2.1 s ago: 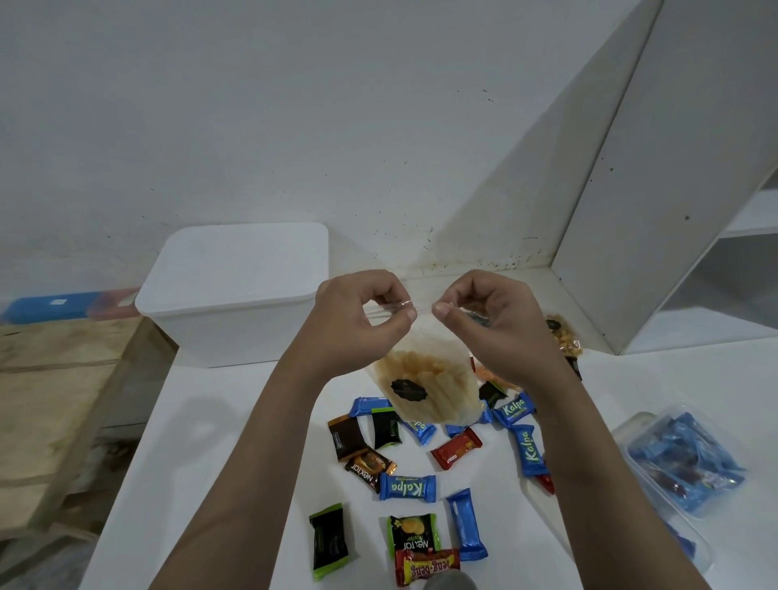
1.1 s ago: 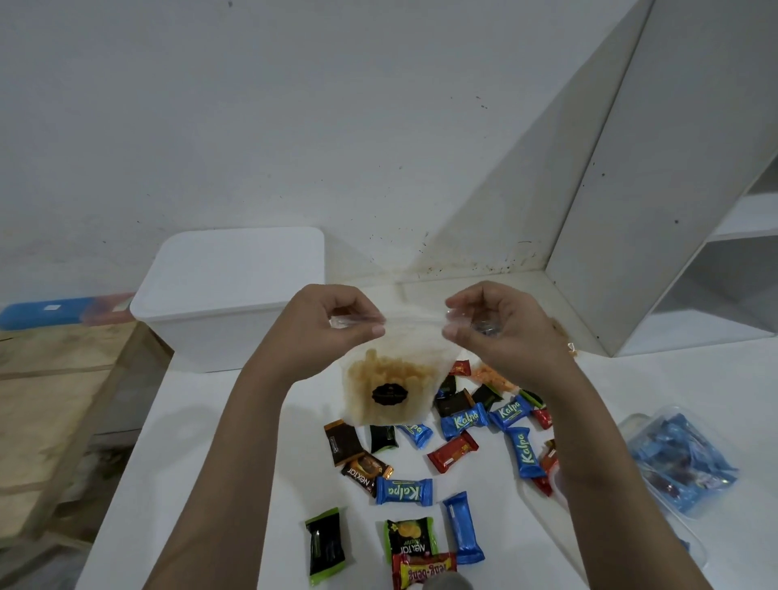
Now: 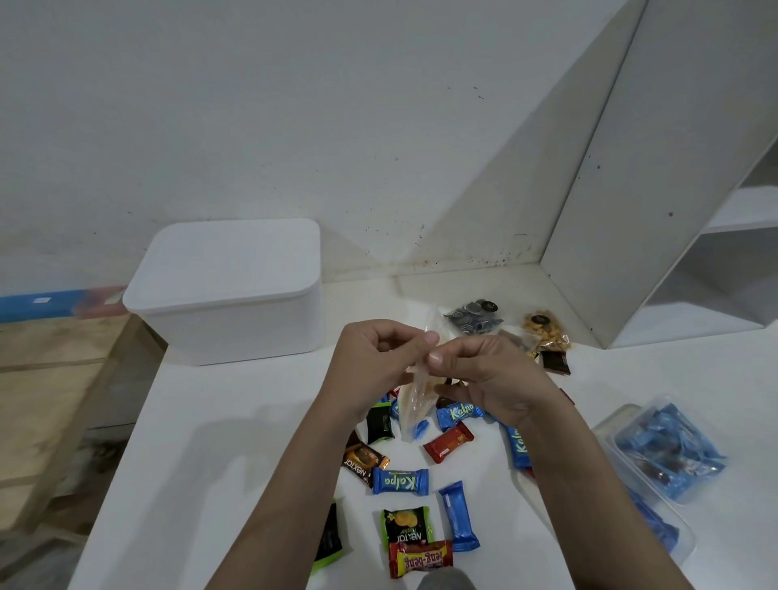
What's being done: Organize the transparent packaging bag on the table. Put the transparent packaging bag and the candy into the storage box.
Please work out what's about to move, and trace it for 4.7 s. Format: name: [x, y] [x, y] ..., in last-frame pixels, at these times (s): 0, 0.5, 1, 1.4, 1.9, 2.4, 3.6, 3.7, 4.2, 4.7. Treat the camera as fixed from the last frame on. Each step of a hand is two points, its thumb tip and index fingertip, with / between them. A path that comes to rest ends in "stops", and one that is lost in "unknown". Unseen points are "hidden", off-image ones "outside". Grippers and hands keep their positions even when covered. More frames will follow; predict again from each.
clear bag of yellow snack sticks: [416, 395] [415, 390] [411, 385] [431, 364] [425, 346] [399, 355] [383, 338] [408, 330] stops
white storage box lid: [227, 262] [227, 262] [227, 262] [227, 262] [227, 262] [227, 262] [227, 262] [227, 262] [232, 260] [217, 233]
left hand: [432, 336]/[434, 339] [425, 322]/[420, 340] [404, 336]/[412, 344] [384, 304]/[395, 314] [386, 302]/[374, 295] [395, 337]/[377, 347] [272, 329]/[247, 330] [239, 320]/[212, 325] [150, 268]/[129, 276] [125, 253]/[114, 268]
right hand: [430, 366]/[423, 367] [426, 348]/[419, 353] [427, 351]/[418, 355] [404, 383]/[417, 308] [445, 333]/[446, 334] [423, 327]/[433, 333] [376, 297]/[392, 289] [356, 292]/[374, 284] [296, 246]/[316, 262] [287, 239]/[316, 240]

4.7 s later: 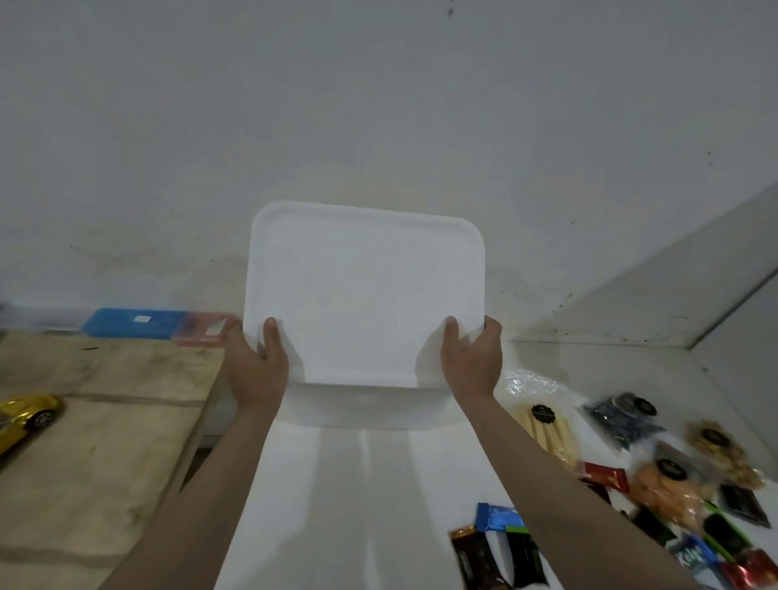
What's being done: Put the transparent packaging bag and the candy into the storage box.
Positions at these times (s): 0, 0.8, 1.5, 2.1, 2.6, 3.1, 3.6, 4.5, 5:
clear bag of yellow snack sticks: [545, 423] [545, 423] [545, 423] [547, 412] [574, 327] [423, 296] [437, 345] [446, 347] [446, 347]
white storage box lid: [365, 296] [325, 547] [332, 505] stops
clear bag of dark round snacks: [624, 417] [624, 417] [624, 417] [612, 415] [602, 374] [537, 351] [533, 333] [405, 351] [407, 358]
left hand: [270, 315]/[246, 321] outside/[201, 584] [533, 447]/[496, 425] [570, 435]/[519, 406] [592, 347]/[520, 298] [436, 316]/[399, 278] [430, 376]/[423, 323] [395, 343]/[408, 345] [532, 341]/[528, 318]
right hand: [451, 318]/[478, 319] [400, 574]/[423, 582] [657, 474]/[656, 468] [636, 409]/[643, 423] [627, 371]/[627, 363] [562, 350]/[570, 336] [556, 330]/[569, 318] [414, 326]/[404, 335] [637, 440]/[624, 439]

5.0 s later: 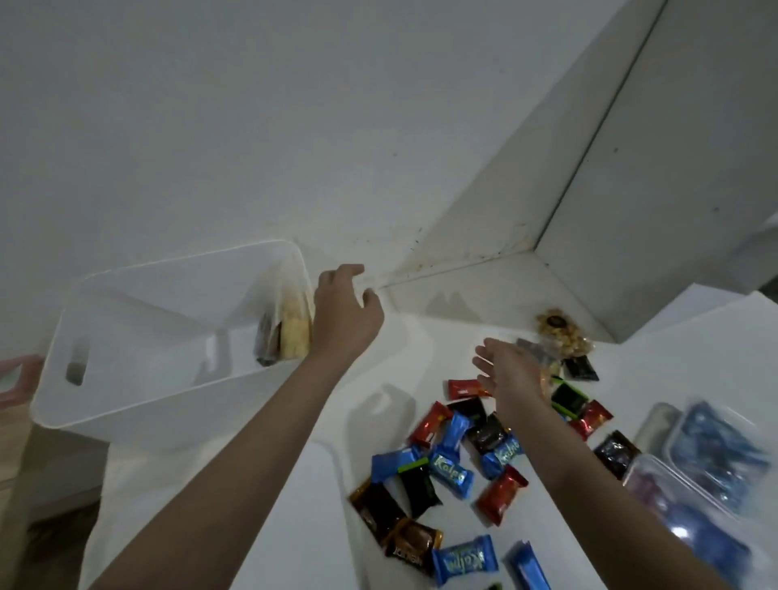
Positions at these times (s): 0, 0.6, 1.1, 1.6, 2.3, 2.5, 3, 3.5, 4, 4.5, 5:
clear bag of orange snacks: [541, 367] [537, 361] [474, 303] [202, 303] [225, 350] [233, 359] [224, 335] stops
clear bag of golden brown snacks: [563, 332] [555, 331] [522, 300] [268, 288] [243, 341] [248, 329] stops
clear tub of light blue packets: [717, 453] [717, 453] [717, 453] [717, 453] [717, 453] [717, 453] [717, 453] [697, 446] [670, 483] [613, 431] [220, 288]
clear tub of red and dark blue packets: [683, 523] [683, 523] [683, 523] [683, 523] [683, 523] [683, 523] [683, 523] [679, 525] [688, 562] [647, 514] [221, 374]
left hand: [367, 289]/[361, 266] [570, 385]/[506, 339] [494, 294]/[439, 266] [218, 297]/[169, 255] [235, 357]/[210, 320] [244, 357]/[211, 306] [550, 422]/[508, 387] [686, 555]/[666, 555] [641, 487]/[652, 508] [640, 470]/[617, 466] [175, 305]/[168, 336]
right hand: [485, 351]/[478, 353] [568, 320]/[578, 324] [538, 289]/[542, 283] [257, 239]/[278, 238] [217, 320]/[212, 325] [234, 317]/[228, 323] [622, 422]/[617, 413] [738, 485]/[731, 503] [756, 501]/[756, 511] [694, 456]/[673, 461] [266, 304]/[255, 318]

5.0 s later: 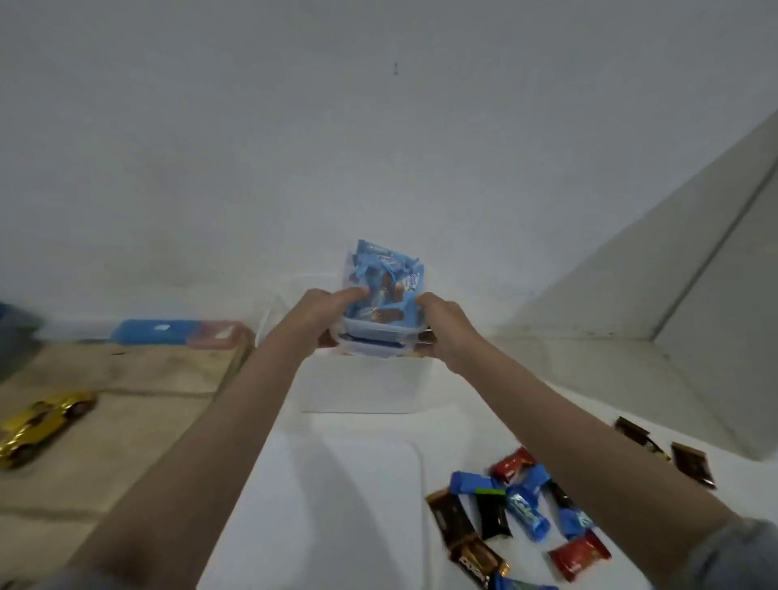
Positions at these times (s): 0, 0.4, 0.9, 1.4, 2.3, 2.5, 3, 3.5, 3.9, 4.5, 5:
clear tub of light blue packets: [384, 292] [323, 322] [330, 337] [319, 338] stops
clear tub of red and dark blue packets: [377, 343] [310, 356] [324, 362] hidden hidden hidden hidden hidden hidden hidden hidden
handful of green-black, brown and blue candies: hidden hidden hidden [469, 528] [486, 516] [492, 511] [478, 464] [358, 286] [367, 355] hidden hidden
handful of mostly blue Kalpa candies: hidden hidden hidden [603, 516] [615, 506] [607, 510] [586, 454] [421, 309] [404, 325] hidden hidden
handful of blue and red candies: hidden hidden hidden hidden hidden hidden [514, 504] [514, 504] [514, 504] [514, 504] [501, 494]
left hand: [372, 287]/[355, 309] [312, 313]/[303, 322] [311, 337]/[302, 320] [464, 465]/[441, 432] [554, 561]/[501, 499] [538, 568]/[513, 528] [494, 479]/[486, 463] [376, 293]/[363, 294] [392, 312]/[366, 308] [496, 458]/[465, 428] [605, 559]/[521, 479]
right hand: [418, 303]/[407, 312] [336, 328]/[318, 326] [334, 339]/[326, 337] [493, 477]/[498, 456] [567, 547]/[574, 484] [570, 544]/[577, 523] [568, 478]/[577, 466] [417, 336]/[422, 323] [389, 345]/[403, 301] [540, 476]/[570, 455] [644, 506]/[707, 474]

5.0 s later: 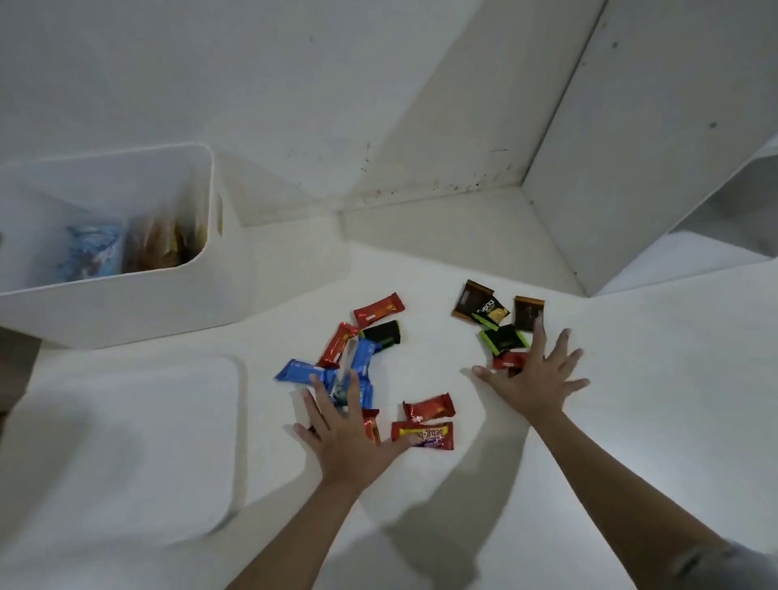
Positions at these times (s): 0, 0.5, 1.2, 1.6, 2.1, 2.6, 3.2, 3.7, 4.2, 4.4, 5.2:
handful of blue and red candies: [343, 382] [353, 362] [207, 263] [120, 228] [137, 240] [152, 252] [152, 252] [152, 252] [152, 252] [152, 252] hidden
handful of green-black candy packets: [501, 331] [467, 321] [272, 217] [156, 211] hidden hidden hidden hidden hidden hidden hidden
handful of black and red candies: hidden [377, 333] [377, 333] [377, 333] [377, 333] [377, 333] [375, 334] [361, 341] [359, 355] [356, 364] [89, 204]
handful of red and brown candies: hidden hidden [455, 297] [455, 297] [455, 297] [455, 297] [447, 304] [411, 300] [393, 307] [388, 314] [110, 174]
left hand: [419, 431]/[348, 370] [390, 364]/[366, 360] [199, 264]/[178, 259] [98, 200]/[97, 215] [58, 206]/[92, 225] [338, 402]/[316, 364] [397, 351]/[368, 322] [372, 350]/[356, 340] [354, 382]/[349, 365] [352, 388]/[346, 383] [102, 219]/[73, 222]
right hand: [471, 368]/[538, 322] [459, 327]/[469, 315] [244, 212]/[252, 201] [96, 194]/[136, 199] [127, 145]/[152, 185] [397, 324]/[431, 314] [405, 362]/[427, 288] [393, 332]/[397, 314] [402, 326]/[394, 299] [409, 332]/[397, 314] [116, 196]/[114, 176]

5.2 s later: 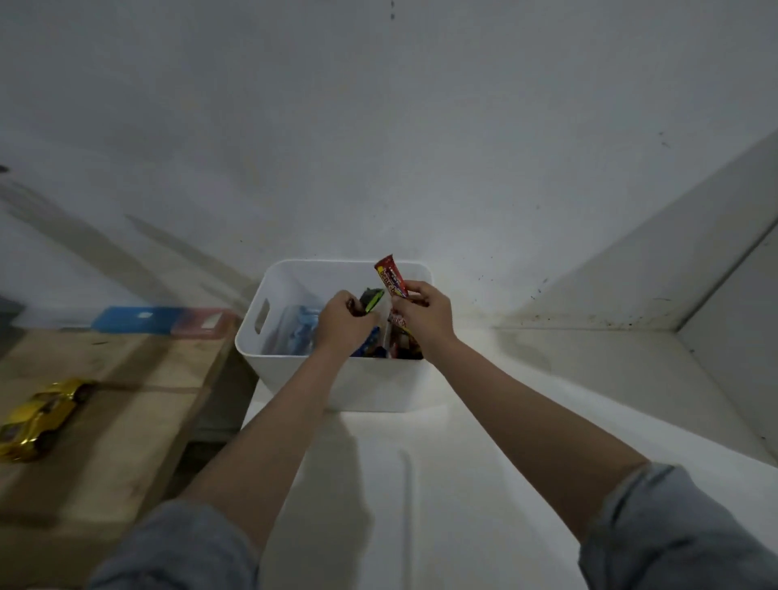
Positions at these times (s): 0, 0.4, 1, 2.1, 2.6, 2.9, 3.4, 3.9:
white storage box lid: [328, 517] [328, 517] [307, 536] [320, 405] [343, 308] stops
handful of red and brown candies: [394, 285] [382, 349] hidden hidden hidden hidden hidden hidden
left hand: [373, 313]/[360, 313] [361, 296]/[343, 292] [260, 547]/[206, 539] [280, 428]/[178, 415] [305, 332]/[243, 317] [301, 324]/[243, 312] [299, 323]/[240, 311] [284, 309]/[242, 310]
right hand: [395, 301]/[395, 286] [402, 308]/[398, 317] [377, 545]/[421, 525] [386, 445]/[457, 408] [396, 317]/[446, 305] [390, 314]/[436, 307] [392, 314]/[433, 312] [410, 312]/[449, 303]

